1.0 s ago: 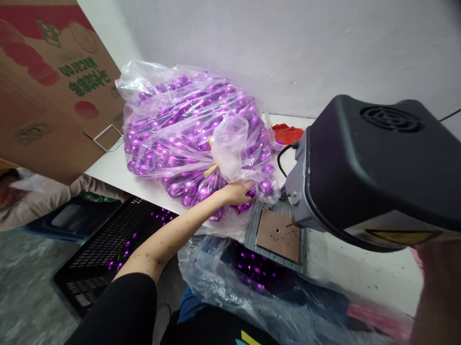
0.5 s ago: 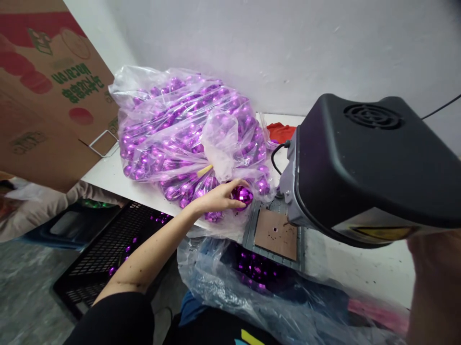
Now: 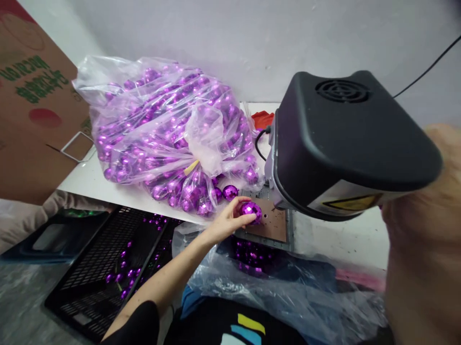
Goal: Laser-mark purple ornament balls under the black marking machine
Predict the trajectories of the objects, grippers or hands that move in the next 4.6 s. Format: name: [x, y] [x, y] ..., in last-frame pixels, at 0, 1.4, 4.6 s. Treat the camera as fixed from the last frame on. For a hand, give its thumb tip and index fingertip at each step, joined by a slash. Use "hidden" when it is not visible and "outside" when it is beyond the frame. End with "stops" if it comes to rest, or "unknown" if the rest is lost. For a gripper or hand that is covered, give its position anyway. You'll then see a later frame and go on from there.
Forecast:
purple faceted ornament ball: [250, 212] [270, 214] hidden
purple faceted ornament ball: [230, 193] [230, 193] [252, 213]
left hand: [256, 215]/[253, 202] [278, 225]/[274, 205] [255, 221]/[256, 206]

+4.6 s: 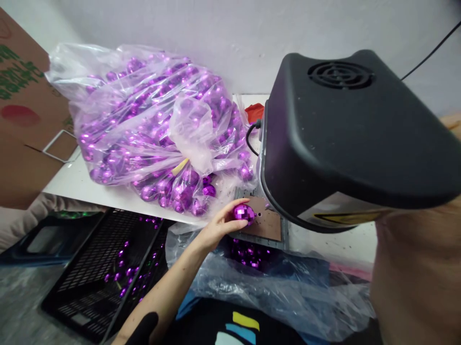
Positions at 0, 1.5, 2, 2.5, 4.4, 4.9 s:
purple faceted ornament ball: [243, 214] [262, 215] [262, 214] [262, 213] hidden hidden
purple faceted ornament ball: [209, 191] [209, 191] [209, 191] [209, 191] [224, 191] [252, 207]
red machine lever handle: hidden hidden [368, 265] [358, 263] hidden [454, 149]
left hand: [247, 222]/[248, 205] [272, 223]/[267, 206] unknown

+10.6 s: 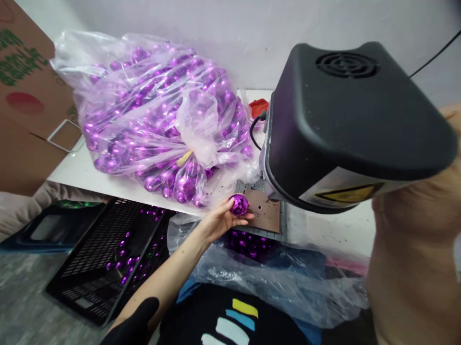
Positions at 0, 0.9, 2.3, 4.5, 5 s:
purple faceted ornament ball: [239, 205] [261, 205] [263, 206] hidden hidden
left hand: [235, 198]/[243, 197] [266, 213]/[267, 200] [274, 214]/[272, 202] [236, 193]/[242, 185] [242, 182]/[242, 168]

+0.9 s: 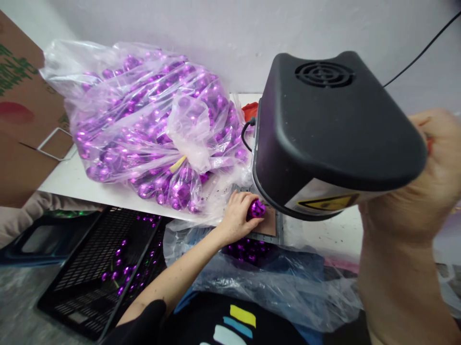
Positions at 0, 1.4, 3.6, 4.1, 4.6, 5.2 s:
purple faceted ornament ball: hidden hidden hidden [230, 184] [232, 209] [254, 208]
left hand: [262, 217]/[263, 204] [269, 219]/[268, 206] [232, 198]/[237, 190] [237, 187]/[237, 173] [226, 202]/[236, 202] [262, 216]/[257, 202]

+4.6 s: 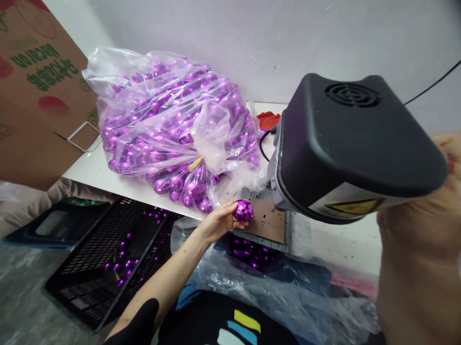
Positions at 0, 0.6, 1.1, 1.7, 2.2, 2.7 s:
purple faceted ornament ball: [243, 211] [264, 213] [262, 209] [259, 208] [267, 215] [268, 215]
left hand: [239, 203]/[247, 205] [272, 221]/[267, 207] [271, 213]/[264, 203] [267, 213]/[263, 202] [278, 223]/[272, 208] [277, 224]/[275, 210]
right hand: [402, 141]/[383, 155] [428, 137]/[384, 158] [412, 136]/[387, 157] [439, 135]/[386, 155] [421, 136]/[382, 156] [413, 142]/[381, 159]

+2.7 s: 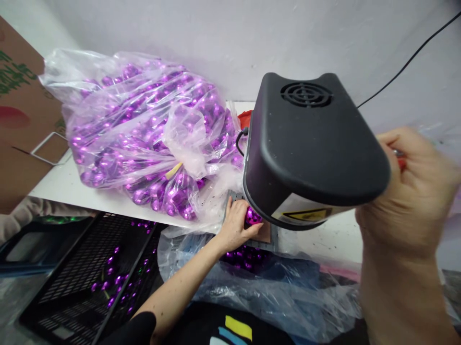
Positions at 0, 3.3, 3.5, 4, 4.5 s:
left hand: [262, 226]/[260, 211] [230, 157]/[228, 149] unknown

